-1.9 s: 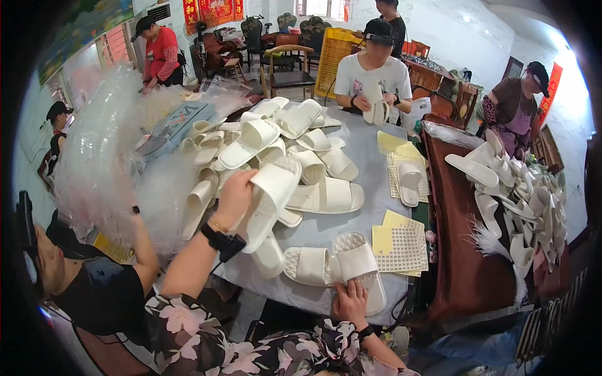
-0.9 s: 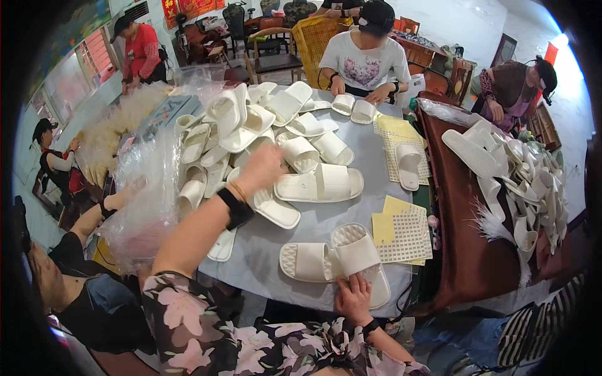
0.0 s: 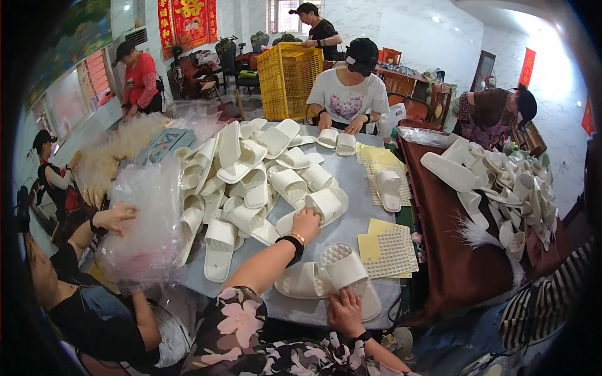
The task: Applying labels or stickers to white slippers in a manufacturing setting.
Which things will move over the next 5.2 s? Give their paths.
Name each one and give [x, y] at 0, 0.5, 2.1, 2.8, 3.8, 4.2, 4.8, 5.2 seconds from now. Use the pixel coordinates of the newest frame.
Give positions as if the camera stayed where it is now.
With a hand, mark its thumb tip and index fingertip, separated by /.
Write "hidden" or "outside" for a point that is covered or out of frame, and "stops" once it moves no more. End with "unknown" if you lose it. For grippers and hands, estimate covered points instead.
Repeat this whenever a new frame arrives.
white slipper: [315, 211] [294, 170] [235, 152] [235, 152] [235, 152] hidden hidden hidden
bunch of white slippers: hidden hidden [237, 238] [234, 231] [221, 220] [191, 88] [236, 139] [239, 142]
left hand: [318, 227]/[316, 219] [293, 162]/[290, 165] [264, 244]/[236, 232] [244, 231]/[229, 223] [220, 229]/[213, 215] [190, 82]/[181, 77] [225, 148]/[218, 141] [257, 209]/[253, 195]

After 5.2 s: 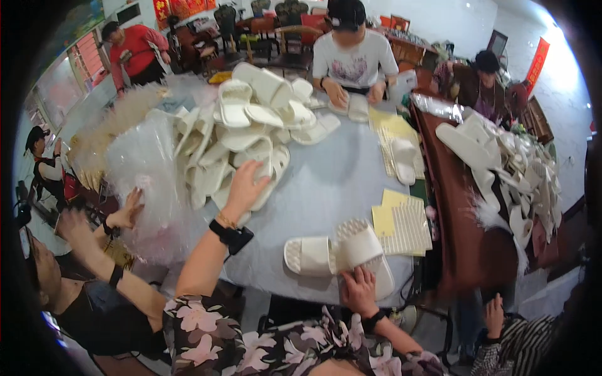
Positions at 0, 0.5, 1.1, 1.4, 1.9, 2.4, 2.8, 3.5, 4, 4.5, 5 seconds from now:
white slipper: [312, 257] [315, 256] [307, 254] [301, 250] [301, 240] stops
white slipper: [363, 255] [365, 254] [355, 232] [343, 241] stops
left hand: [264, 179]/[259, 163] [317, 268]/[297, 246] [305, 246]/[313, 223] [299, 262]/[287, 240] [331, 279]/[333, 261] [343, 276]/[339, 252] stops
right hand: [346, 287]/[342, 272] [382, 273]/[391, 258] [357, 266]/[372, 240] [347, 276]/[361, 250] [341, 274]/[352, 250] [360, 264]/[362, 251] [390, 230]/[387, 225] [377, 237]/[377, 235] [348, 256]/[349, 255] [348, 255]/[350, 252] [348, 249]/[355, 245]

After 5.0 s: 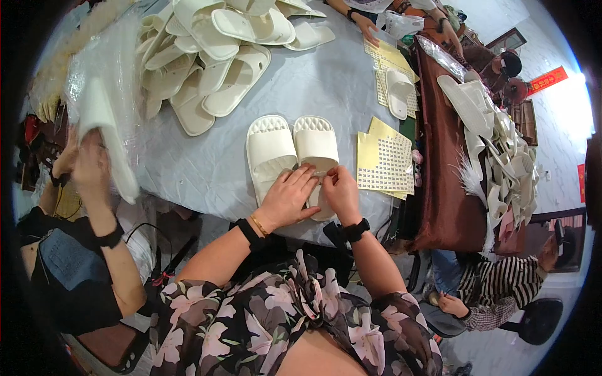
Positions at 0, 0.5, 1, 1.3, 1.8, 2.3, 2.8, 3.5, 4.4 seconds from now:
white slipper: [272, 155] [272, 155] [271, 157] [270, 154] [229, 37] [232, 63] [241, 77] stops
white slipper: [317, 160] [317, 160] [318, 165] [311, 166] [288, 41] [286, 61] [289, 87] [293, 92] [294, 77]
left hand: [318, 208]/[316, 178] [315, 205]/[316, 176] [314, 187]/[305, 164] [317, 174]/[296, 162] [291, 62]/[269, 41] [282, 100]/[267, 77] [303, 141]/[297, 120] [300, 138]/[300, 130] [293, 152]/[294, 127]
right hand: [325, 176]/[332, 173] [325, 180]/[330, 174] [338, 199]/[338, 195] [341, 199]/[341, 196] [340, 200]/[341, 197] [347, 196]/[345, 193] [348, 196]/[348, 194] [347, 197]/[347, 194] [335, 203]/[336, 200]

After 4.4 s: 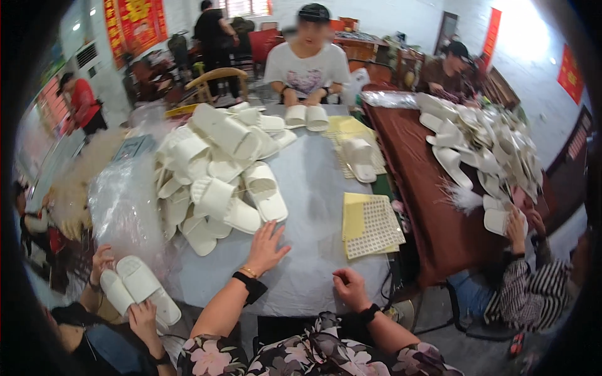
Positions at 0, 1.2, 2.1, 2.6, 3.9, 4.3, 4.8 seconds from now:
left hand: [288, 248]/[281, 228] [300, 249]/[290, 230] [282, 260]/[280, 249] [279, 261]/[278, 253] [267, 251]/[264, 240] [267, 258]/[265, 245] [291, 280]/[285, 264]
right hand: [336, 277]/[337, 275] [346, 270]/[345, 267] [358, 267]/[356, 264] [459, 225]/[461, 220] [410, 323]/[405, 324] [404, 324]/[399, 325] [397, 314]/[395, 314]

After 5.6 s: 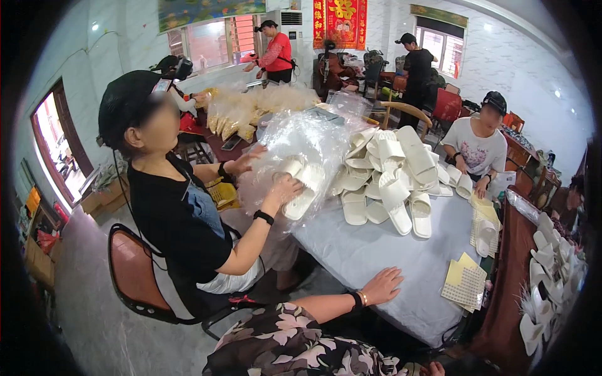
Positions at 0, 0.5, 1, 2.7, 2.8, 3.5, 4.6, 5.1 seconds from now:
yellow sticker sheets: [464, 283] [464, 283] [464, 283] [464, 283] [464, 283] [464, 284] [465, 279] [473, 292]
left hand: [398, 290]/[401, 277] [393, 292]/[397, 280] [389, 292]/[394, 280] [386, 295]/[393, 282] [386, 295]/[393, 282] [443, 285]/[438, 280] [451, 266]/[450, 269] [462, 283]/[458, 286]
right hand: [434, 362]/[432, 360] [433, 353]/[430, 351] [433, 347]/[430, 347] [456, 308]/[456, 306] [456, 307]/[456, 305] [458, 313]/[461, 309] [461, 300]/[467, 296] [462, 315]/[472, 310]

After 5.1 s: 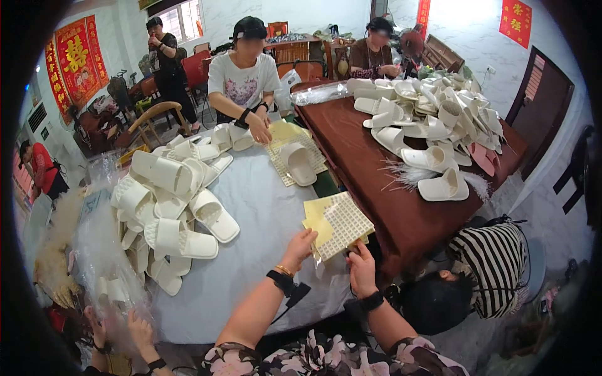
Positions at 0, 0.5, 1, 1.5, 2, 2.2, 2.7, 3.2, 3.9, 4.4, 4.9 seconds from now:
white slipper: [181, 240] [181, 240] [181, 240] [181, 240] [181, 240] [181, 240] [181, 225] [176, 232] [191, 227] stops
left hand: [316, 231]/[316, 230] [318, 234]/[313, 227] [328, 234]/[323, 226] [310, 243]/[307, 236] [250, 271]/[243, 261] [227, 264]/[219, 256] [241, 240]/[230, 226] [220, 250]/[212, 243] [237, 298]/[235, 290] [238, 307]/[234, 297] [243, 311]/[237, 302]
right hand: [349, 254]/[354, 236] [341, 251]/[349, 233] [343, 246]/[356, 229] [343, 253]/[354, 234] [317, 281]/[318, 275] [319, 281]/[321, 277] [320, 277]/[322, 275] [322, 276]/[323, 274] [313, 281]/[315, 277] [423, 209]/[423, 204] [456, 183]/[464, 181]

